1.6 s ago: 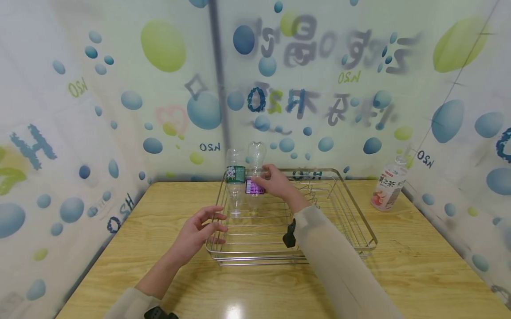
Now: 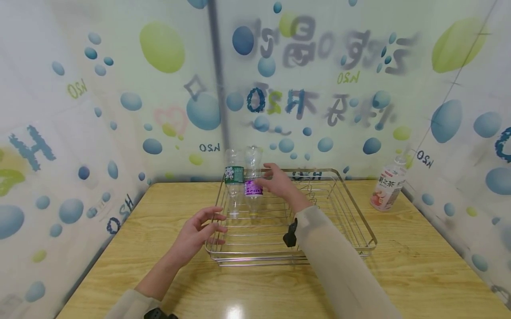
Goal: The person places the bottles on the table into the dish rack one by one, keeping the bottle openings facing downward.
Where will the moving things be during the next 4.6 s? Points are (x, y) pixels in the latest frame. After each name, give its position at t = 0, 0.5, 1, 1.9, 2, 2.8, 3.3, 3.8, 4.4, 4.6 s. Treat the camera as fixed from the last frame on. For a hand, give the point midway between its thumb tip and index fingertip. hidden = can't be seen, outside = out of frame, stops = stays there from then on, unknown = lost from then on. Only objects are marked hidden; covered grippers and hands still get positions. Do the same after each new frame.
pink and white peach tea bottle: (389, 185) (389, 185) (389, 185) (389, 185) (389, 185) (389, 185) (389, 185) (389, 184) (382, 169) (378, 163)
right hand: (255, 172) (266, 146) (303, 142) (385, 169) (388, 170) (406, 176) (394, 176) (391, 180) (381, 166) (376, 160)

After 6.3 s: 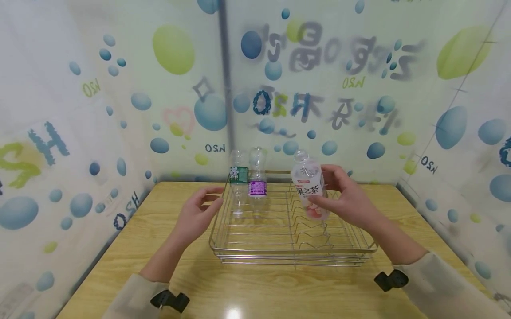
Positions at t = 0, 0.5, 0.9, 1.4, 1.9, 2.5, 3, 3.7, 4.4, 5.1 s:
pink and white peach tea bottle: (309, 186) (298, 201) (292, 205) (285, 202) (286, 201) (283, 202) (287, 197) (278, 191) (278, 191) (283, 189)
left hand: (219, 195) (264, 192) (275, 199) (260, 202) (255, 200) (272, 207) (271, 207) (269, 196) (268, 197) (215, 203)
right hand: (309, 183) (296, 196) (289, 203) (301, 200) (306, 200) (300, 198) (291, 180) (280, 187) (277, 187) (284, 183)

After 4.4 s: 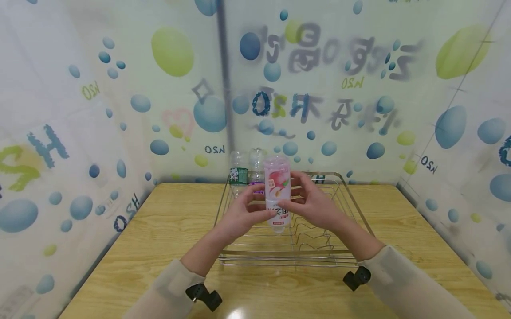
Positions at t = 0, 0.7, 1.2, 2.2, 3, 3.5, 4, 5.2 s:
pink and white peach tea bottle: (278, 192) (283, 190) (280, 175) (268, 159) (275, 160) (275, 175) (276, 181) (276, 183)
left hand: (267, 198) (215, 204) (218, 212) stops
right hand: (277, 188) (283, 184) (280, 168) (270, 151) (277, 154) (275, 167) (275, 174) (275, 172)

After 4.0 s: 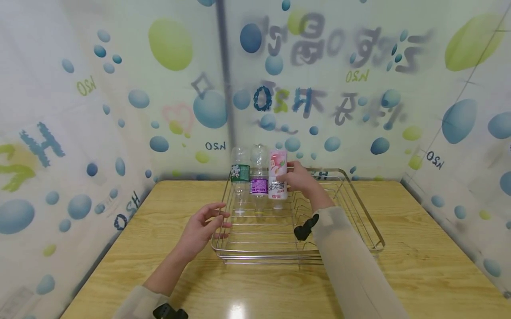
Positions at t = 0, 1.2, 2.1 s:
right hand: (277, 171) (277, 169) (283, 151)

